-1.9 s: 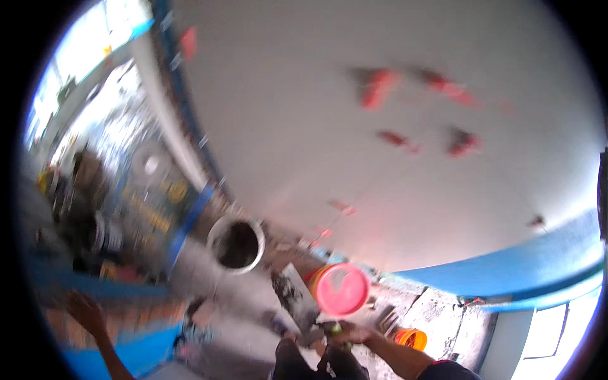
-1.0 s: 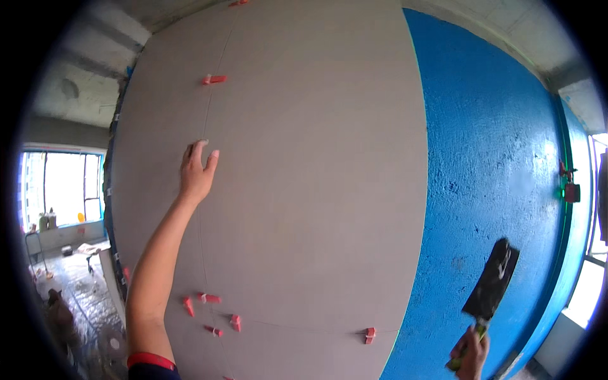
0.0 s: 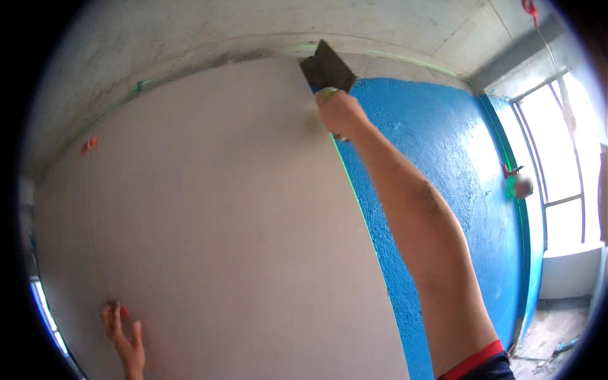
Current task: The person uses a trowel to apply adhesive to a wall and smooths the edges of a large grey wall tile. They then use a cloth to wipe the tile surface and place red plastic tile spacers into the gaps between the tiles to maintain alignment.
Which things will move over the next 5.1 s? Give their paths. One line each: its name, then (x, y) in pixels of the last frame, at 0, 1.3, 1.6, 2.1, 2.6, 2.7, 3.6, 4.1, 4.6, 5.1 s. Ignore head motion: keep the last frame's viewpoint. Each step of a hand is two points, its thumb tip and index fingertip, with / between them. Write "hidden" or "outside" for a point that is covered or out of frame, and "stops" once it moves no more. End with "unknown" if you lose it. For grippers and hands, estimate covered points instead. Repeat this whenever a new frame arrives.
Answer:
trowel with yellow-green handle: (331, 80) (397, 152) (406, 140) (353, 165) (389, 221) (385, 224) (396, 291) (436, 266) (380, 216) (362, 159)
left hand: (134, 320)/(115, 306) (127, 320)/(109, 301) (124, 321)/(106, 302) (126, 319)/(109, 303) (125, 319)/(110, 302) (124, 319)/(109, 301) (134, 322)/(115, 301) (145, 328)/(124, 311) (127, 320)/(113, 302) (130, 323)/(114, 306)
right hand: (324, 110)/(326, 98) (403, 173)/(395, 192) (389, 191)/(391, 200) (336, 213)/(353, 222) (377, 265)/(383, 275) (374, 269)/(382, 281) (377, 342)/(387, 339) (422, 319)/(421, 324) (378, 248)/(384, 270) (358, 173)/(359, 202)

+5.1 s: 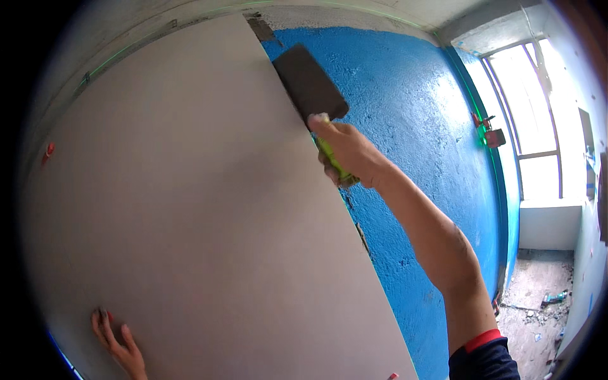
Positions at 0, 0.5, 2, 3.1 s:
trowel with yellow-green handle: (318, 102) (304, 40) (279, 53) (266, 25)
right hand: (315, 116)/(320, 148) (303, 38)/(307, 68) (266, 80)/(283, 97) (250, 39)/(272, 58)

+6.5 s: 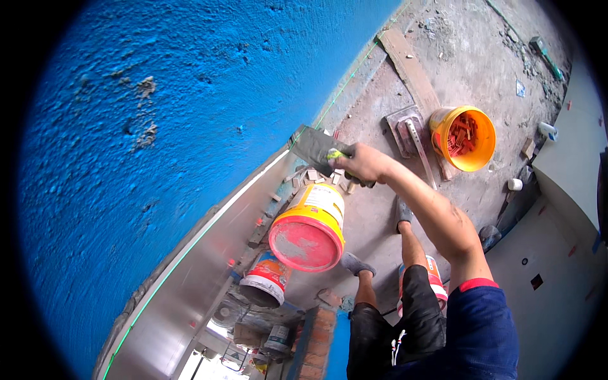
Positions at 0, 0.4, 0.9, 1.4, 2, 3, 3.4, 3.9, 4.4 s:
trowel with yellow-green handle: (326, 155) (322, 176) (349, 158) (318, 159) (337, 143) (340, 138) (332, 143) (356, 244) (223, 364)
right hand: (332, 163)/(344, 170) (340, 201)/(346, 198) (348, 198)/(347, 192) (315, 188)/(320, 178) (344, 173)/(348, 164) (341, 153)/(345, 157) (344, 148)/(350, 152) (414, 318)/(404, 310) outside

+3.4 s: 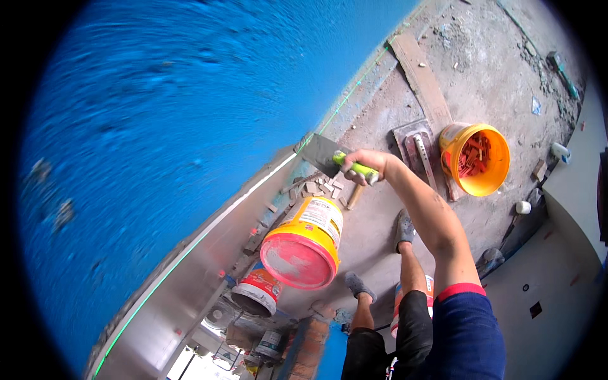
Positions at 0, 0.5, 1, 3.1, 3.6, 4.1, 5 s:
trowel with yellow-green handle: (332, 160) (336, 300) outside (186, 240) (314, 197) (298, 160) (105, 279)
right hand: (344, 167)/(350, 171) (394, 375)/(384, 364) outside (234, 267)/(221, 258) (327, 231)/(318, 222) (314, 184)/(306, 171) (178, 335)/(166, 319)

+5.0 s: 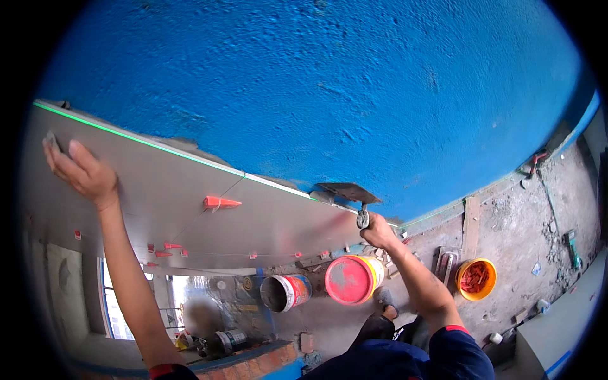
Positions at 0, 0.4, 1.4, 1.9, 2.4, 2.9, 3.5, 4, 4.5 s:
trowel with yellow-green handle: (353, 197) (351, 228) (281, 147) (266, 159) (202, 119) (228, 176) (196, 151) hidden (52, 104)
left hand: (80, 144)/(58, 134) (78, 147)/(59, 136) (81, 149)/(59, 137) (78, 150)/(57, 136) (80, 153)/(61, 137) (81, 158)/(62, 141) (83, 155)/(62, 138) (93, 137)/(72, 134) (85, 147)/(70, 150)
right hand: (366, 231)/(362, 225) (359, 245)/(357, 236) (296, 222)/(300, 211) (284, 230)/(286, 219) (207, 203)/(224, 178) (246, 245)/(259, 233) (221, 240)/(226, 213) (70, 150)/(88, 119) (70, 188)/(88, 154)

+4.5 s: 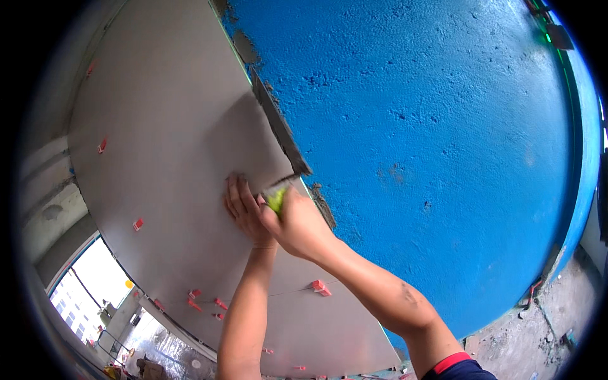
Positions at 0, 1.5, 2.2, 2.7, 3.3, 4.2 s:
trowel with yellow-green handle: (287, 147) (387, 256) (374, 95) (455, 368) outside outside
left hand: (266, 192)/(243, 178) (262, 195)/(246, 173) (269, 194)/(252, 174) (314, 364)/(310, 351) unknown
right hand: (264, 209)/(287, 203) (378, 293)/(387, 287) (338, 169)/(351, 168) outside outside outside

